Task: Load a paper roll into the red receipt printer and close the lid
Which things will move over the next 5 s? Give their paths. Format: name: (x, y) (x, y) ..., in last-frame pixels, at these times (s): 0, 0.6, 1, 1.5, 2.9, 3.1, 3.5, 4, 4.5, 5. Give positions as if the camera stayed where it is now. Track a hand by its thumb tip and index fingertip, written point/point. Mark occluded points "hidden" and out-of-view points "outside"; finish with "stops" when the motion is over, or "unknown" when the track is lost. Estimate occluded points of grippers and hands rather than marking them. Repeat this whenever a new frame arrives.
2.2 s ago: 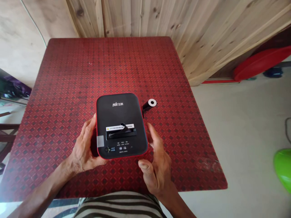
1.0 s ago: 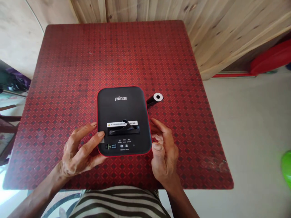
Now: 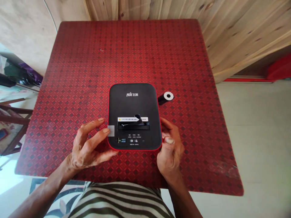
red and black receipt printer with hinged lid: (134, 116) (135, 117) (135, 115) (134, 111) (131, 111) (130, 111) (129, 110) (131, 111) (132, 111) (131, 104)
black paper roll with white ends: hidden hidden (130, 110) (130, 110) (202, 146) (167, 139) (163, 139) (143, 164) stops
black paper roll with white ends: (165, 98) (165, 98) (165, 98) (165, 98) (165, 98) (165, 98) (165, 98) (165, 98) hidden (127, 114)
right hand: (168, 136)/(159, 118) (172, 133)/(160, 117) (178, 136)/(163, 119) (161, 125)/(154, 115) (187, 149)/(191, 137) (161, 143)/(160, 135) (159, 145)/(157, 131) (162, 106)/(164, 93) unknown

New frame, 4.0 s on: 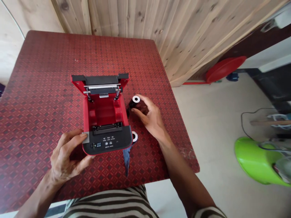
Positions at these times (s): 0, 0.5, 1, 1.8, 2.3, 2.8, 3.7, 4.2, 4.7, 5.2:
red and black receipt printer with hinged lid: (105, 116) (106, 116) (105, 110) (105, 116) (107, 115) (105, 115) (105, 115) (105, 115) (105, 115) (102, 115)
black paper roll with white ends: (135, 102) (197, 111) (101, 120) (105, 120) (97, 116) (101, 118) (102, 116) stops
left hand: (93, 148)/(85, 133) (94, 150)/(85, 134) (92, 152)/(87, 136) (92, 152)/(88, 136) (92, 152)/(88, 136) (90, 153)/(84, 135) (81, 131)/(79, 117) (79, 121)/(71, 94) (76, 114)/(68, 76) (68, 104)/(78, 69)
right hand: (133, 109)/(134, 98) (203, 109)/(174, 105) (109, 122)/(102, 125) (108, 112)/(104, 118) (106, 133)/(86, 124) (108, 132)/(102, 132) (107, 133)/(103, 132) (109, 135)/(102, 132) (110, 138)/(101, 135) (111, 140)/(99, 135)

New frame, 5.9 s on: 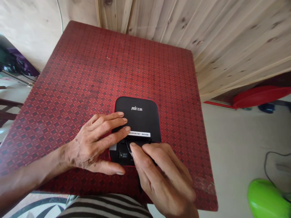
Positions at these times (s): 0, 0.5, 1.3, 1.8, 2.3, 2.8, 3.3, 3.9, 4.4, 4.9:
red and black receipt printer with hinged lid: (135, 129) (135, 129) (133, 132) (133, 132) (134, 131) (135, 122) (136, 122) (135, 123) (135, 121) (130, 122)
black paper roll with white ends: hidden hidden hidden hidden hidden (132, 126) (132, 126) (127, 121) (145, 132) (165, 116)
left hand: (125, 176)/(128, 131) (126, 175)/(128, 131) (111, 161)/(113, 142) (113, 161)/(114, 140) (119, 163)/(115, 141) (118, 163)/(115, 142) (113, 161)/(115, 141) (111, 159)/(113, 140) (112, 160)/(114, 139) (112, 157)/(115, 137)
right hand: (137, 155)/(132, 146) (141, 148)/(140, 138) (156, 129)/(150, 127) (156, 130)/(150, 128) (156, 129)/(149, 128) (154, 130)/(149, 129) (172, 144)/(168, 138) (133, 118)/(128, 119) (147, 133)/(144, 130) (158, 120)/(159, 114)

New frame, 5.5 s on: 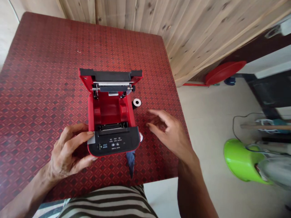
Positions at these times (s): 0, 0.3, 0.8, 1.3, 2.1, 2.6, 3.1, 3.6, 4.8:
black paper roll with white ends: (140, 137) (140, 138) (157, 136) (109, 114) (106, 114) (105, 116) (102, 118) (104, 117) (110, 116)
left hand: (95, 152)/(93, 131) (96, 152)/(93, 131) (96, 153)/(92, 132) (96, 154)/(94, 133) (97, 154)/(94, 133) (97, 154)/(93, 133) (97, 154)/(94, 133) (97, 154)/(93, 132) (70, 88)/(74, 54)
right hand: (146, 124)/(144, 113) (139, 141)/(132, 135) (147, 136)/(143, 122) (114, 118)/(110, 119) (113, 111)/(111, 117) (112, 111)/(111, 118) (106, 119)/(105, 121) (103, 136)/(103, 133) (119, 134)/(113, 135)

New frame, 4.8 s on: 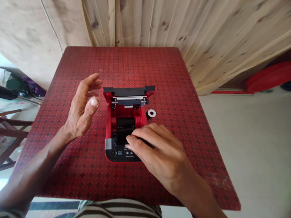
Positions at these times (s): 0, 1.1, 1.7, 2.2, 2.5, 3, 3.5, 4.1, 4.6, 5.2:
red and black receipt printer with hinged lid: (127, 125) (129, 129) (129, 130) (130, 130) (130, 130) (130, 130) (130, 129) (130, 124) (127, 123) (127, 123)
left hand: (98, 103)/(101, 76) (122, 176)/(125, 132) (121, 178)/(122, 132) (109, 159)/(109, 143) (110, 159)/(109, 143) (111, 159)/(108, 141) (111, 154)/(110, 142) (111, 157)/(109, 141) stops
right hand: (133, 142)/(128, 142) (145, 155)/(131, 147) (134, 153)/(138, 136) (167, 137)/(167, 125) (162, 136)/(159, 125) (157, 135)/(153, 127) (157, 133)/(153, 125) (161, 140)/(162, 127) (126, 126)/(119, 123) (124, 117)/(121, 118)

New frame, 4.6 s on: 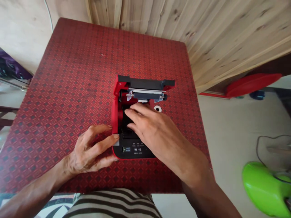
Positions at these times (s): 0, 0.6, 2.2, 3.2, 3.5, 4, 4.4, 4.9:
black paper roll with white ends: (127, 119) (127, 118) (161, 142) stops
black paper roll with white ends: (157, 109) (157, 109) (157, 109) (239, 148) (166, 137) (164, 147) (140, 147) (128, 122)
right hand: (132, 121)/(124, 117) (131, 111)/(125, 111) (171, 136)/(172, 123) (220, 151)/(198, 132) (150, 156)/(154, 131) (170, 174)/(147, 145) (134, 157)/(125, 144) (132, 125)/(127, 124)

